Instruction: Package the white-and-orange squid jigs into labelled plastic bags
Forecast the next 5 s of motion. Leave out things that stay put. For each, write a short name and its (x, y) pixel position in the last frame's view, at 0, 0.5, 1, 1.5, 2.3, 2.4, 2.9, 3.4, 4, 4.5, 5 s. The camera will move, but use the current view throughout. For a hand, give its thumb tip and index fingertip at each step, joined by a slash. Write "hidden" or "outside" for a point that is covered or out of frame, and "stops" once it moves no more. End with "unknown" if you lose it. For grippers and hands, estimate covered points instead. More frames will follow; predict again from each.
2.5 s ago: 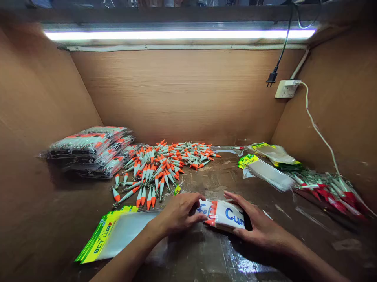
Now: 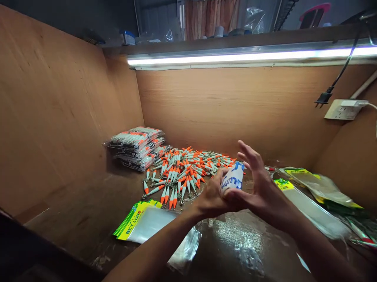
white cardboard sleeve with blue writing: (232, 179) (223, 159) (215, 169) (215, 174) (239, 186) (246, 184) (306, 172) (285, 208) (289, 209) stops
clear bag with yellow-green label: (218, 211) (220, 189) (208, 205) (212, 211) (233, 217) (238, 217) (245, 230) (238, 237) (241, 231) (239, 237) (238, 231)
bunch of white-and-orange squid jigs: hidden hidden hidden hidden hidden hidden (245, 218) (237, 224) (242, 223) (243, 230) (241, 225)
left hand: (244, 201)/(233, 174) (244, 187)/(227, 157) (231, 194)/(229, 165) (228, 196)/(231, 174) (243, 216)/(240, 206) (246, 215)/(245, 201) (253, 226)/(250, 197) (244, 230)/(245, 206) (248, 223)/(242, 229) (246, 225)/(240, 226) (243, 218)/(239, 223)
right hand: (226, 191)/(241, 142) (236, 183)/(260, 135) (224, 180)/(230, 145) (217, 181)/(224, 149) (229, 173)/(238, 154) (236, 172)/(248, 150) (308, 158)/(313, 145) (270, 197)/(267, 185) (255, 207)/(250, 204) (255, 206)/(254, 210) (256, 206)/(256, 212)

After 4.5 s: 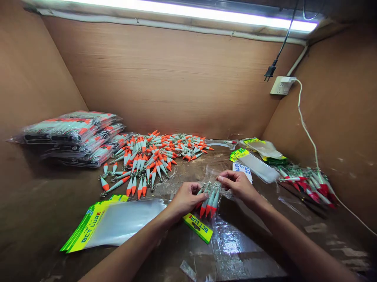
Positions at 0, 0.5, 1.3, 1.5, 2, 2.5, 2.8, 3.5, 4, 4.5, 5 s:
bunch of white-and-orange squid jigs: (209, 200) (208, 196) (206, 199) (206, 200) (207, 204) (206, 206) (207, 207) (205, 206) (205, 200) (209, 201) (210, 196)
left hand: (211, 195)/(207, 197) (209, 190)/(206, 195) (207, 195)/(201, 200) (208, 196)/(202, 199) (210, 197)/(206, 199) (209, 202)/(205, 204) (210, 201)/(204, 203) (210, 213)/(207, 210) (212, 201)/(208, 203) (208, 194)/(204, 195) (209, 187)/(206, 192)
right hand: (218, 177)/(218, 181) (219, 177)/(219, 181) (221, 180)/(219, 176) (221, 182)/(218, 181) (216, 186)/(217, 194) (216, 189)/(213, 195) (215, 188)/(213, 196) (218, 191)/(212, 191) (220, 186)/(213, 185) (219, 186)/(214, 183) (219, 183)/(214, 180)

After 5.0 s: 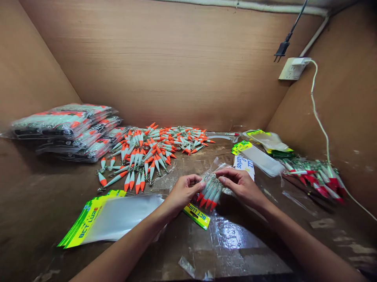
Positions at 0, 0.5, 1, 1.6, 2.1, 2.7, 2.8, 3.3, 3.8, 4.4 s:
left hand: (208, 183)/(205, 188) (212, 195)/(209, 198) (212, 194)/(207, 197) (210, 188)/(205, 189) (213, 200)/(210, 196) (214, 200)/(210, 196) (214, 200)/(210, 195) (215, 199)/(211, 191) (214, 202)/(214, 196) (216, 204)/(214, 194)
right hand: (219, 179)/(213, 175) (217, 182)/(211, 180) (219, 181)/(211, 179) (218, 182)/(211, 180) (220, 178)/(218, 180) (221, 180)/(221, 185) (221, 179)/(222, 185) (223, 180)/(224, 186) (221, 178)/(223, 182) (225, 170)/(226, 175)

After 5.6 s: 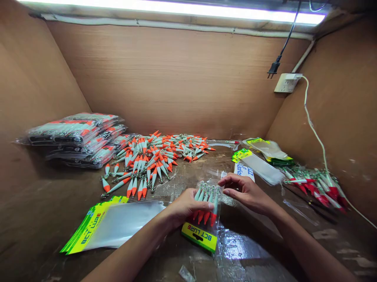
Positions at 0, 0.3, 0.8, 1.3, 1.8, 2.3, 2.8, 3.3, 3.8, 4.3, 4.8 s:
clear bag with yellow-green label: (204, 213) (202, 214) (202, 206) (203, 211) (204, 208) (204, 216) (208, 216) (209, 220) (206, 218) (204, 208) (207, 221)
bunch of white-and-orange squid jigs: (206, 205) (206, 207) (204, 200) (205, 205) (206, 202) (206, 211) (209, 212) (209, 214) (206, 214) (203, 203) (206, 215)
left hand: (214, 208)/(212, 205) (214, 216)/(208, 211) (213, 205)/(209, 201) (218, 207)/(212, 204) (217, 204)/(213, 201) (211, 185)/(211, 195) (208, 183)/(213, 188) (205, 183)/(208, 187) (200, 185)/(201, 195) (196, 175)/(201, 175) (206, 189)/(206, 192)
right hand: (224, 190)/(220, 187) (225, 195)/(227, 199) (228, 185)/(220, 175) (222, 188)/(222, 193) (223, 185)/(224, 190) (217, 190)/(217, 194) (217, 187)/(221, 194) (217, 181)/(213, 173) (203, 172)/(200, 174) (245, 150)/(236, 144) (208, 188)/(211, 194)

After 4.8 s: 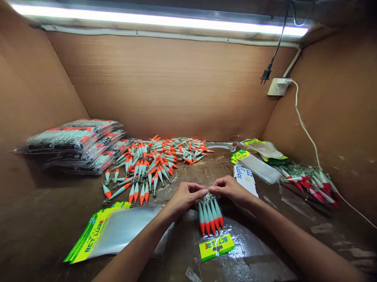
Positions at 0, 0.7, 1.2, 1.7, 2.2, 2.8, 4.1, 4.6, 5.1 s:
clear bag with yellow-green label: (211, 222) (213, 226) (211, 230) (209, 243) (211, 249) (64, 208) (58, 204) stops
bunch of white-and-orange squid jigs: (210, 216) (211, 220) (210, 224) (209, 236) (210, 243) (65, 203) (63, 199) stops
single white-and-orange squid jig: hidden hidden hidden hidden hidden hidden (200, 195) (206, 179) (199, 187)
left hand: (209, 191)/(208, 193) (208, 200)/(206, 197) (205, 204)/(205, 206) (200, 241)/(203, 208) (206, 228)/(203, 220) (48, 204)/(40, 197) (195, 193)/(196, 193) (208, 193)/(207, 191) (206, 191)/(207, 187)
right hand: (211, 189)/(213, 195) (211, 195)/(211, 197) (218, 202)/(211, 204) (239, 223)/(225, 220) (215, 214)/(213, 214) (225, 179)/(221, 172) (206, 199)/(201, 189) (213, 184)/(209, 182) (205, 195)/(201, 196)

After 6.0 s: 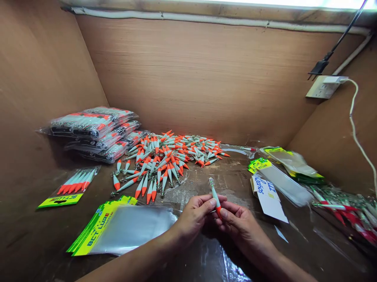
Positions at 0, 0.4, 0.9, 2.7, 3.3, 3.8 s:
white cardboard sleeve with blue writing: (269, 197) (269, 197) (269, 197) (217, 200) (207, 206) (203, 209)
single white-and-orange squid jig: (215, 197) (214, 197) (223, 198) (197, 178) (227, 193) (213, 205)
left hand: (218, 200)/(227, 198) (221, 207)/(225, 198) (224, 207)/(231, 199) (203, 229)/(204, 185) (197, 231)/(197, 193) (196, 230)/(201, 193)
right hand: (219, 212)/(213, 203) (219, 213)/(212, 206) (219, 214)/(212, 204) (205, 180)/(207, 182) (234, 195)/(234, 195) (221, 213)/(214, 206)

